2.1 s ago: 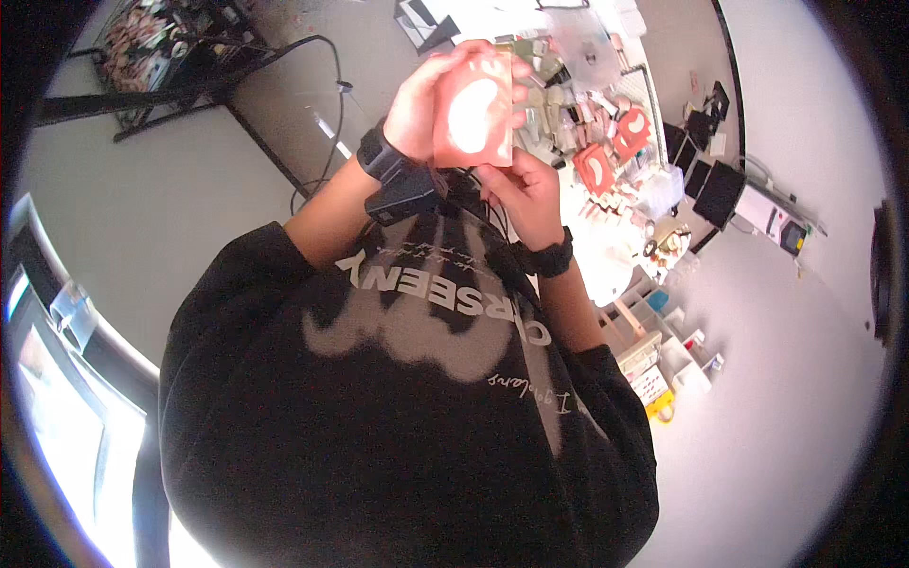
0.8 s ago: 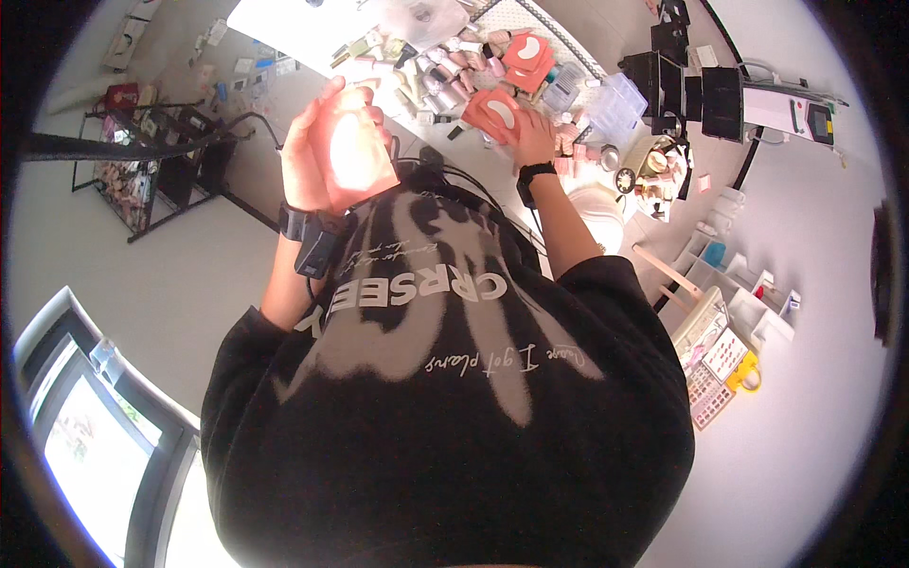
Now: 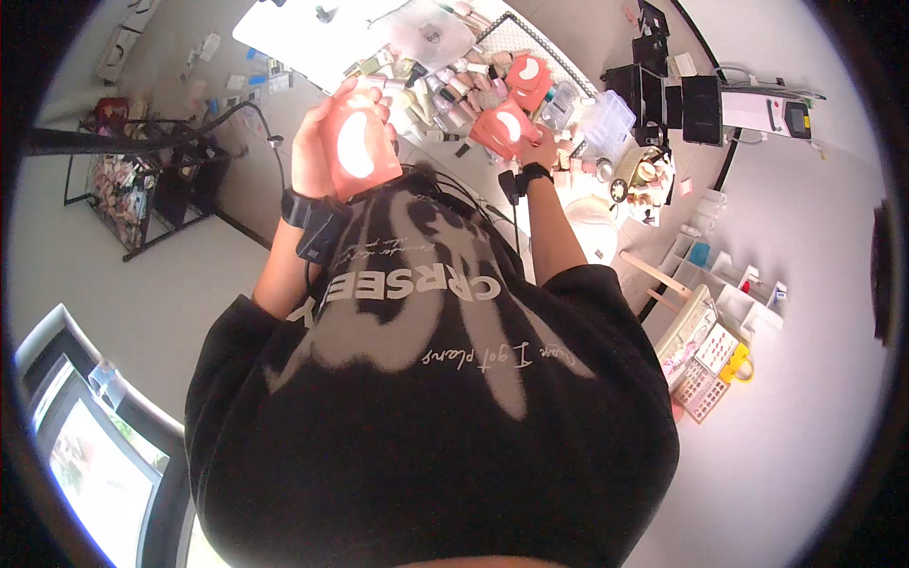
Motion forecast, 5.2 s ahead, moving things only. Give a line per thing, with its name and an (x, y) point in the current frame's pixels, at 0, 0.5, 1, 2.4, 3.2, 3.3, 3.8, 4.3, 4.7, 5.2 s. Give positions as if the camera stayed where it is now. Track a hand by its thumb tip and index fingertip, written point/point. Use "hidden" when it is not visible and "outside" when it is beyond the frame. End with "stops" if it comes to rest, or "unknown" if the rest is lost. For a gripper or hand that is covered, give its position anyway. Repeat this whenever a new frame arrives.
stack of pink eye patch packets: (359, 145) (352, 145) (323, 170) (393, 209) (397, 209) (392, 201) (399, 162) (376, 150) (402, 154) (407, 146)
pink eye patch packet: (507, 126) (421, 144) (319, 185) hidden hidden hidden hidden hidden hidden hidden
left hand: (327, 98)/(358, 81) (314, 84)/(373, 86) (281, 100)/(364, 89) unknown
right hand: (519, 136)/(535, 126) (455, 104)/(456, 90) (325, 146)/(327, 122) (375, 193)/(367, 180) (381, 187)/(367, 176) (379, 182)/(362, 169) (387, 139)/(378, 122) (369, 123)/(374, 76) (438, 173)/(428, 120) (488, 153)/(493, 120)

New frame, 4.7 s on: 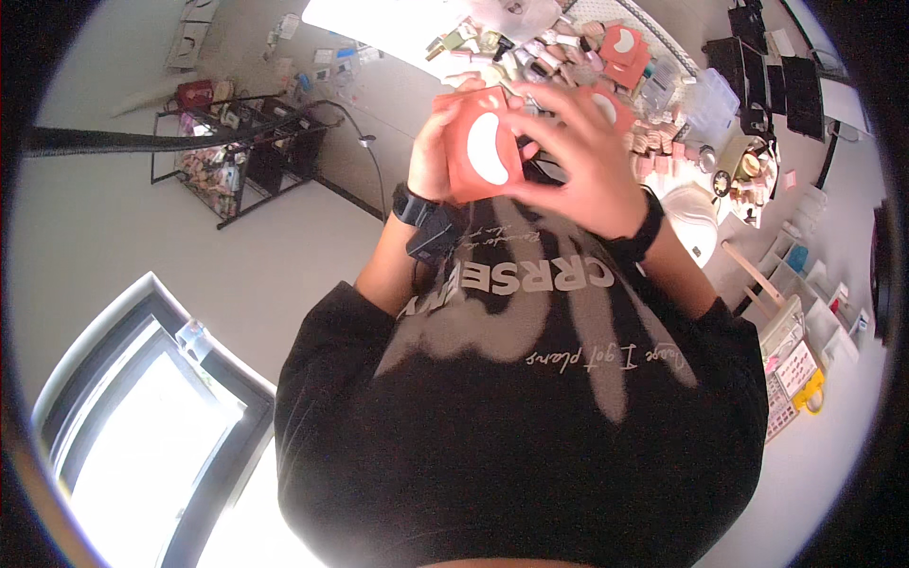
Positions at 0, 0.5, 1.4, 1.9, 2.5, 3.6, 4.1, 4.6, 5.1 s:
stack of pink eye patch packets: (480, 145) (488, 134) (490, 141) (492, 151) (459, 156) (454, 159) (461, 157) (462, 149) (458, 137)
pink eye patch packet: (608, 109) (608, 109) (622, 98) (593, 97) (457, 159) hidden hidden hidden hidden
pink eye patch packet: hidden hidden (595, 107) (595, 107) hidden (594, 107) (600, 107) (614, 85) (466, 133)
left hand: (452, 100)/(488, 79) (457, 93)/(474, 84) (449, 97)/(476, 89) (460, 91)/(508, 94) (410, 87)/(477, 82) (441, 111)/(458, 113) (428, 112)/(462, 101) (436, 96)/(471, 89) (405, 77)/(473, 62)
right hand: (520, 165)/(503, 111) (581, 136)/(585, 99) (626, 108)/(627, 93) (628, 116)/(625, 98) (471, 212)/(463, 166) (592, 119)/(603, 91) (609, 106)/(613, 98) (627, 85)/(632, 72) (492, 140)/(494, 104)

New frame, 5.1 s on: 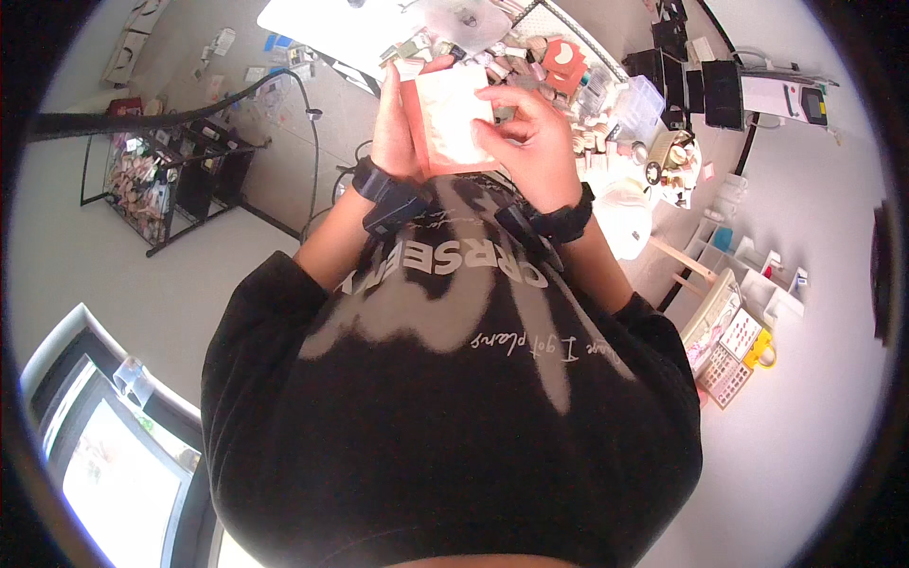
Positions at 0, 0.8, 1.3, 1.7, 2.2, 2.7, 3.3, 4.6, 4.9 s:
stack of pink eye patch packets: (433, 128) (461, 133) (483, 131) (465, 123) (465, 125) (465, 122) (460, 119) (442, 114) (430, 123)
pink eye patch packet: (454, 118) (461, 131) (483, 131) hidden hidden hidden hidden hidden hidden
pink eye patch packet: hidden (550, 114) (550, 114) (541, 113) (531, 110) (544, 93) (491, 103) (442, 114) hidden
left hand: (389, 66)/(452, 59) (448, 89)/(473, 70) (477, 86)/(492, 81) (456, 80)/(463, 76) (451, 84)/(458, 79) (454, 80)/(468, 75) (450, 64)/(474, 68) (436, 72)/(451, 67) (423, 77)/(435, 81)
right hand: (476, 126)/(481, 93) (465, 182)/(471, 133) (483, 179)/(497, 128) (531, 117)/(542, 96) (527, 125)/(539, 99) (551, 103)/(558, 96) (491, 112)/(502, 95) (454, 150)/(457, 107) (514, 114)/(526, 93)

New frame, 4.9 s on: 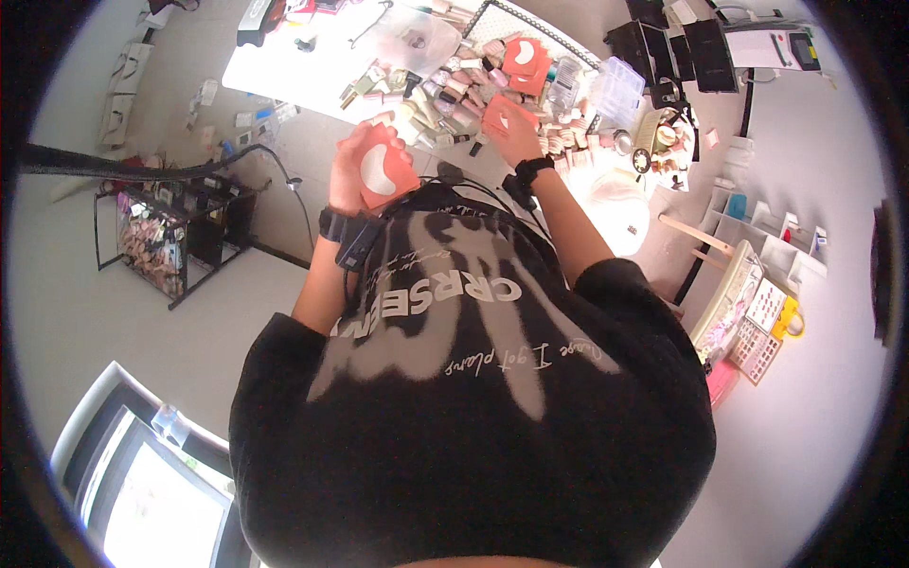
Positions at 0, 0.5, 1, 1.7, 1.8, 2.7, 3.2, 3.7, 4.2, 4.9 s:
stack of pink eye patch packets: (384, 169) (406, 183) (405, 185) (384, 173) (384, 174) (374, 187) (380, 181) (377, 183) (398, 183) (387, 184)
pink eye patch packet: (507, 119) (502, 118) (509, 124) (426, 139) (410, 152) hidden hidden hidden hidden hidden
pink eye patch packet: hidden hidden hidden hidden hidden (476, 149) (476, 149) (507, 121) (506, 126) (513, 99)
left hand: (366, 126)/(380, 125) (384, 149)/(395, 142) (380, 153)/(393, 140) (340, 132)/(382, 120) (339, 131)/(385, 118) (355, 140)/(374, 129) (361, 136)/(383, 125) (358, 143)/(375, 135) (374, 143)/(392, 138) (355, 146)/(378, 131)
right hand: (480, 130)/(490, 104) (502, 130)/(503, 101) (514, 117)/(516, 109) (471, 115)/(480, 84) (452, 125)/(462, 89) (322, 502)/(280, 519) (344, 426)/(306, 421) (512, 133)/(519, 114) (513, 130)/(522, 114) (527, 101)/(532, 93)

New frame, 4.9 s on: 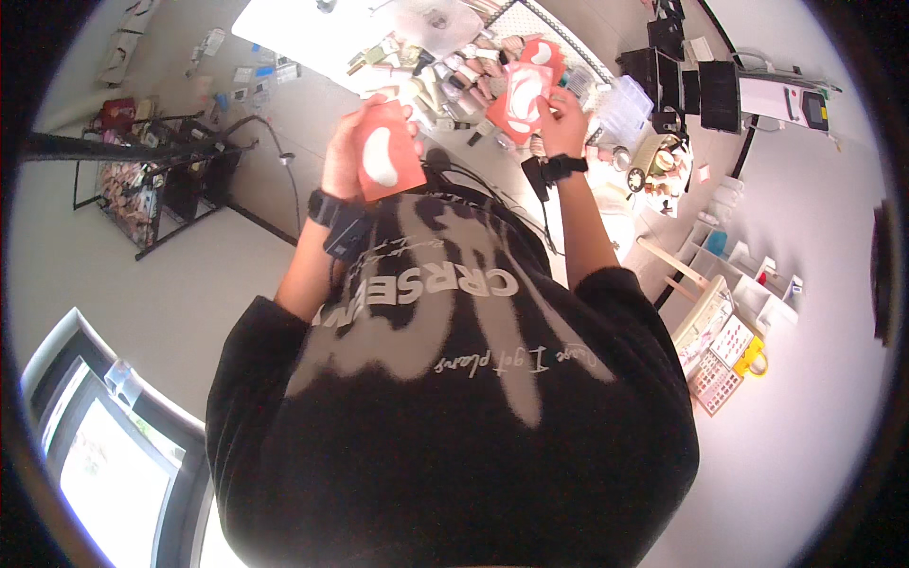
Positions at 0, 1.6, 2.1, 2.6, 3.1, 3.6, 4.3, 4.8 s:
stack of pink eye patch packets: (386, 153) (364, 148) (366, 149) (367, 146) (363, 143) (390, 149) (411, 149) (411, 147)
pink eye patch packet: hidden (512, 118) (512, 118) (512, 118) (512, 118) (513, 117) (505, 120) (533, 101)
left hand: (362, 108)/(388, 97) (344, 97)/(384, 77) (350, 95)/(388, 82) (349, 94)/(389, 80) (341, 90)/(383, 77) (370, 99)/(405, 86) (387, 102)/(418, 89) (386, 97)/(416, 83)

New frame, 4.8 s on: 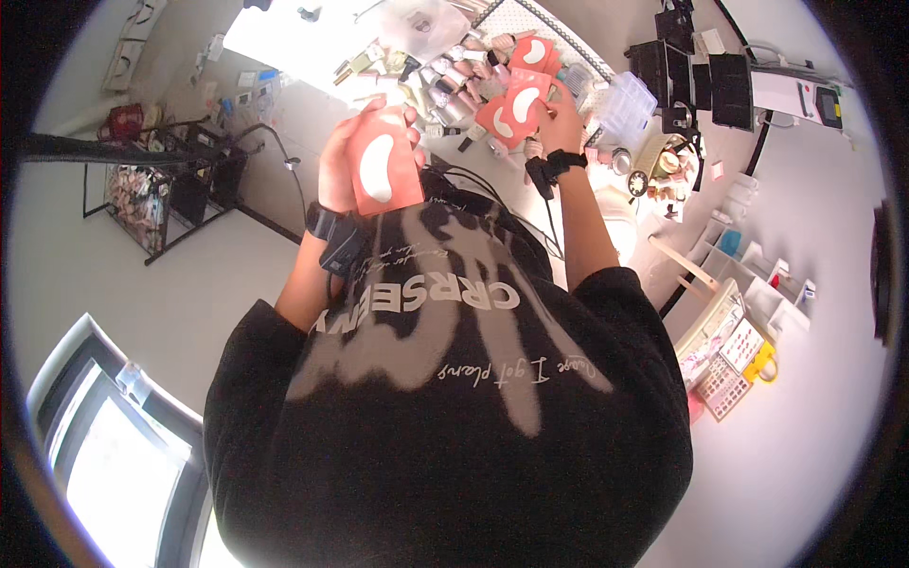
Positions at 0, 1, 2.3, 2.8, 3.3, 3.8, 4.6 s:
stack of pink eye patch packets: (384, 165) (288, 185) (211, 214) (194, 213) (197, 218) (209, 229) (232, 220)
pink eye patch packet: (525, 104) (283, 187) hidden hidden hidden hidden hidden
left hand: (355, 117)/(387, 98) (258, 141)/(290, 122) (167, 193)/(188, 149) (162, 204)/(168, 178) (165, 204)/(168, 175) (177, 196)/(187, 167) (210, 188)/(222, 160)
right hand: (536, 103)/(549, 84) (296, 184)/(291, 172) (237, 241)/(186, 210) (226, 226)/(187, 214) (219, 221)/(184, 208) (248, 256)/(176, 189) (254, 266)/(191, 176)

